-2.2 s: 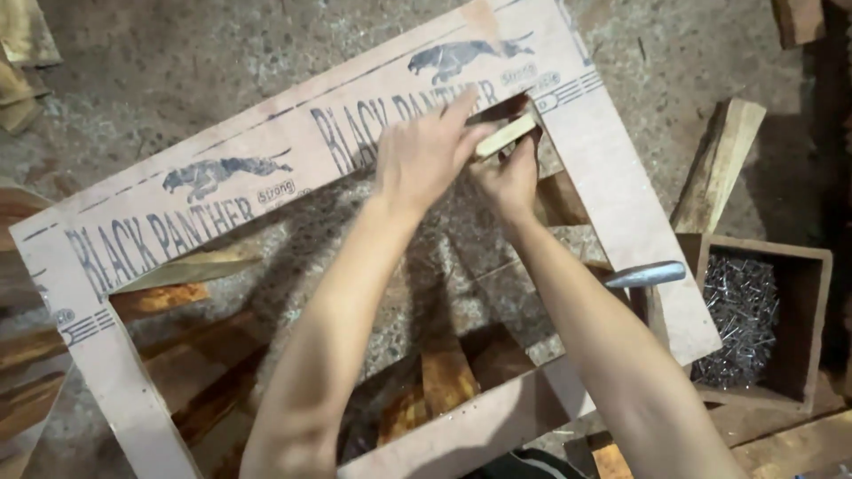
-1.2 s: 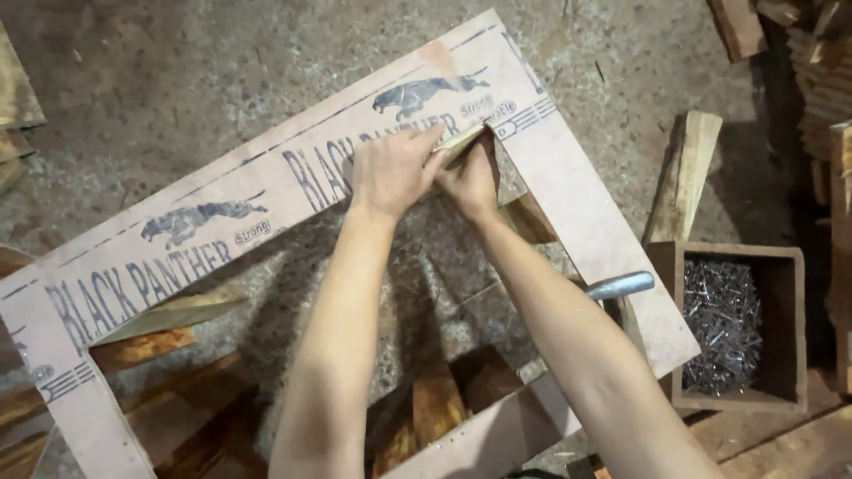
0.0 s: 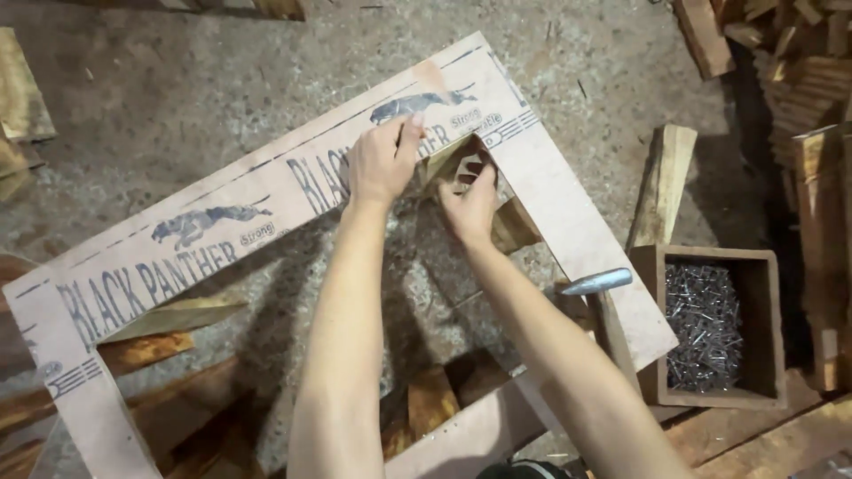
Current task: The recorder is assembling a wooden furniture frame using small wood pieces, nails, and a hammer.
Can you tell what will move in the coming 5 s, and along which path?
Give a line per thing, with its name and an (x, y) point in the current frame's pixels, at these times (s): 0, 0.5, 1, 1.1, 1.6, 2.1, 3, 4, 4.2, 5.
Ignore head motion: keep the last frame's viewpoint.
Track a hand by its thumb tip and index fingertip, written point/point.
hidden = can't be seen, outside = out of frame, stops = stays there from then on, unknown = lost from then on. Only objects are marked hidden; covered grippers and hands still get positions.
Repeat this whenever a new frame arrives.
hammer with wooden handle: (612, 339) (612, 339) (612, 339) (612, 339) (606, 342) (575, 266) (506, 163) (511, 170) (518, 184) (525, 219)
pale yellow wood slat: (449, 161) (419, 190) stops
left hand: (423, 120)/(421, 131) (417, 117)/(420, 128) (427, 134)/(424, 125) (426, 131)/(422, 120) (437, 133)/(431, 123) (438, 129)/(436, 117) (437, 134)/(435, 124) (427, 139)/(428, 130) (408, 125)/(413, 123) (306, 242)/(324, 266)
right hand: (436, 177)/(475, 148) (425, 149)/(422, 143) (440, 124)/(443, 114) (451, 139)/(457, 110) (590, 363)/(626, 330) (568, 292)/(557, 288) (500, 190)/(496, 204) (509, 184)/(514, 198) (517, 198)/(540, 190) (422, 187)/(431, 172)

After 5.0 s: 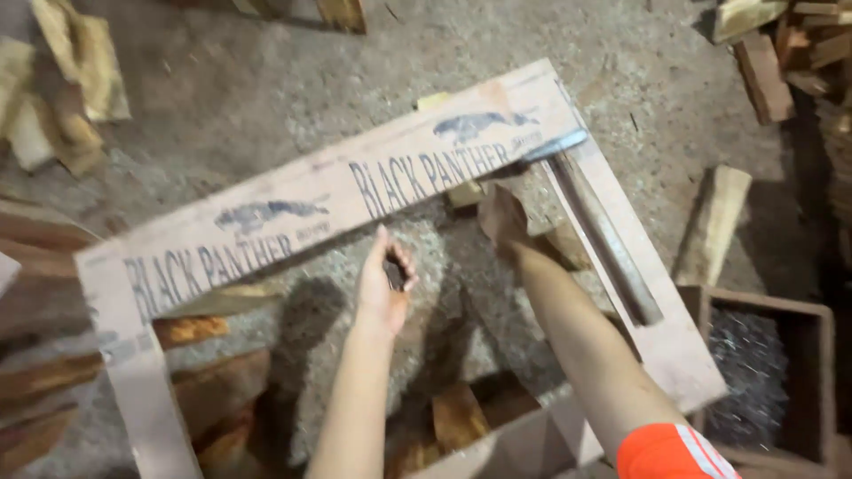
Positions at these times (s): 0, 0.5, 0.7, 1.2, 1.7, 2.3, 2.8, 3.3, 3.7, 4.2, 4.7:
pale yellow wood slat: (462, 193) (467, 206) (446, 246) (444, 256) (478, 245) (510, 183) (503, 179) (500, 176) (492, 181) stops
left hand: (379, 234)/(393, 257) (399, 259)/(421, 279) (403, 254)/(414, 275) (445, 264)/(433, 261) (493, 260)/(470, 231) (518, 185)/(498, 131) (494, 181)/(498, 152) (492, 177)/(494, 148) (498, 200)/(485, 200) (456, 165)/(462, 186) (459, 161)/(464, 176)
right hand: (478, 200)/(487, 188) (454, 220)/(478, 196) (446, 262)/(446, 257) (465, 298)/(464, 256) (477, 266)/(484, 229) (476, 203)/(484, 184) (470, 191)/(487, 166) (470, 186)/(492, 157) (472, 188)/(503, 153) (470, 188)/(502, 158) (503, 242)/(519, 213)

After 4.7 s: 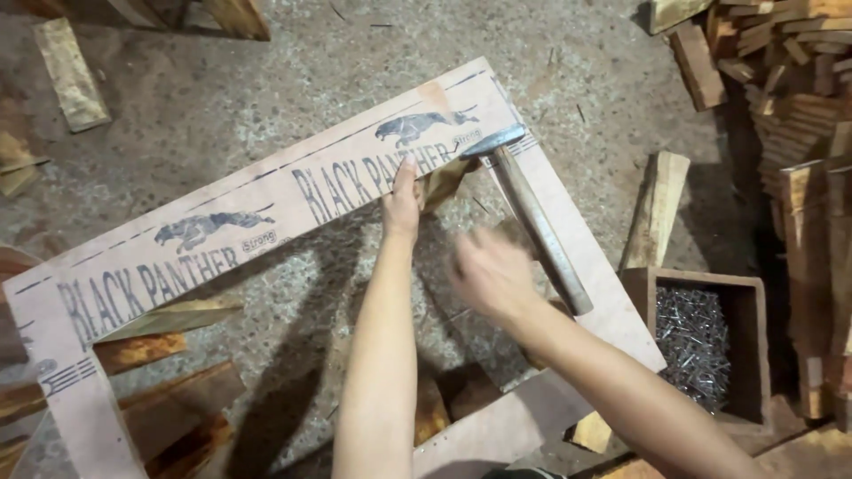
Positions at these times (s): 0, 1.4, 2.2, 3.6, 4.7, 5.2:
hammer with wooden handle: (531, 218) (510, 172) (526, 141) (504, 193) (493, 184) (493, 164)
left hand: (409, 159)/(416, 174) (407, 167)/(416, 171) (411, 163)/(407, 153) (430, 140)/(428, 131) (440, 144)/(439, 134) (402, 139)/(401, 126)
right hand: (458, 242)/(472, 211) (505, 212)/(501, 220) (500, 203)/(500, 211) (499, 215)/(498, 228) (484, 201)/(491, 220) (491, 198)/(497, 210)

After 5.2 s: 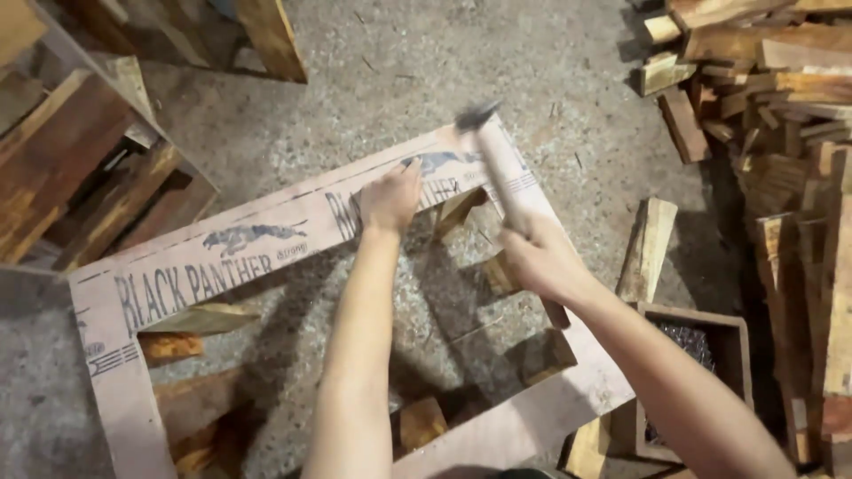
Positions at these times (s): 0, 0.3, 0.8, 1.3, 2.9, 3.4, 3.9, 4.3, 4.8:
hammer with wooden handle: (507, 202) (517, 222) (602, 150) (488, 243) hidden hidden hidden (597, 264) (597, 264)
orange-brown wood slat: hidden hidden hidden hidden outside outside outside (299, 430) (401, 236)
left hand: (419, 176)/(418, 165) (417, 170)/(414, 170) (414, 176)/(413, 171) (411, 173)/(409, 172) outside outside outside outside (402, 266)/(371, 226)

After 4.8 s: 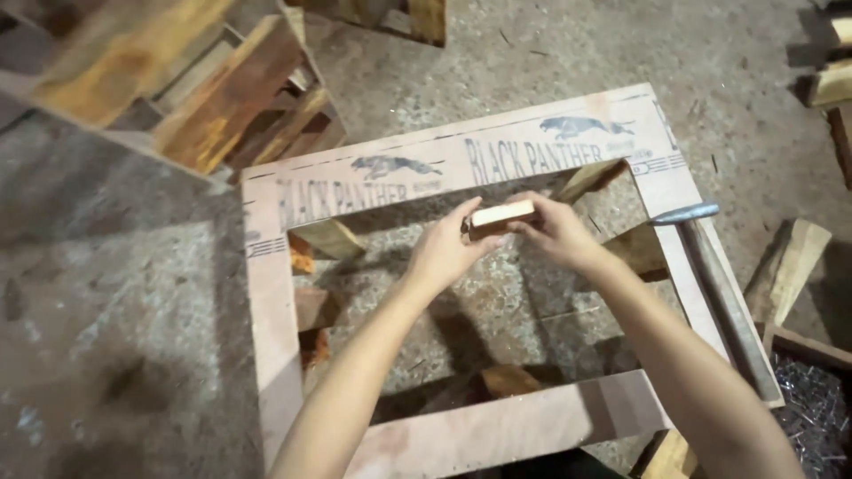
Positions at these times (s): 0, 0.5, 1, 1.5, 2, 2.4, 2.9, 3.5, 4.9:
hammer with wooden handle: (719, 295) (719, 295) (719, 295) (719, 295) (719, 295) (719, 295) (719, 295) (688, 257) (581, 188)
small steel nail: hidden hidden hidden hidden hidden hidden (531, 135) (517, 154) (521, 165)
left hand: (499, 247)/(474, 204) (500, 199)/(496, 197) (516, 203)/(498, 192) (515, 191)/(519, 157) (510, 165)/(504, 162) (500, 142)/(504, 149) (511, 158)/(509, 152) (516, 166)/(513, 158) (512, 181)/(509, 173)
right hand: (513, 226)/(511, 205) (510, 209)/(508, 198) (513, 193)/(510, 185) (514, 194)/(507, 192) (514, 207)/(521, 190) (505, 174)/(507, 163) (535, 148)/(531, 153) (662, 285)/(698, 255) (559, 216)/(560, 227)

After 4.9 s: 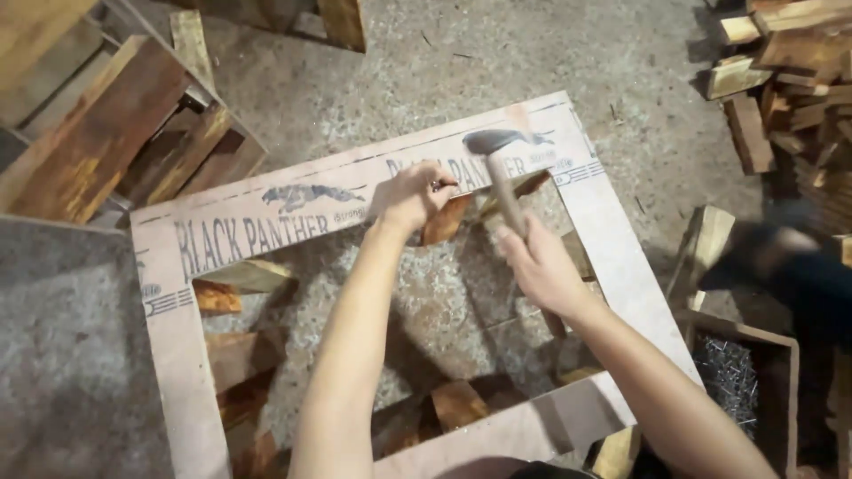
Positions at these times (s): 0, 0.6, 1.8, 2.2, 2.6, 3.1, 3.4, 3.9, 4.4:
hammer with wooden handle: (511, 214) (519, 221) (498, 216) (574, 206) (533, 234) (533, 234) (533, 234) (528, 269) (499, 253)
left hand: (450, 195)/(447, 187) (434, 212)/(435, 187) (421, 207)/(425, 194) (422, 215)/(424, 193) (427, 215)/(428, 193) (429, 211)/(430, 190) (429, 211)/(430, 189) (433, 219)/(431, 185) (430, 218)/(429, 189)
right hand: (498, 233)/(501, 243) (515, 226)/(528, 235) (511, 208)/(506, 195) (566, 218)/(590, 217) (467, 235)/(478, 222) (457, 204)/(454, 199) (459, 203)/(455, 199) (520, 274)/(508, 257) (511, 266)/(517, 278)

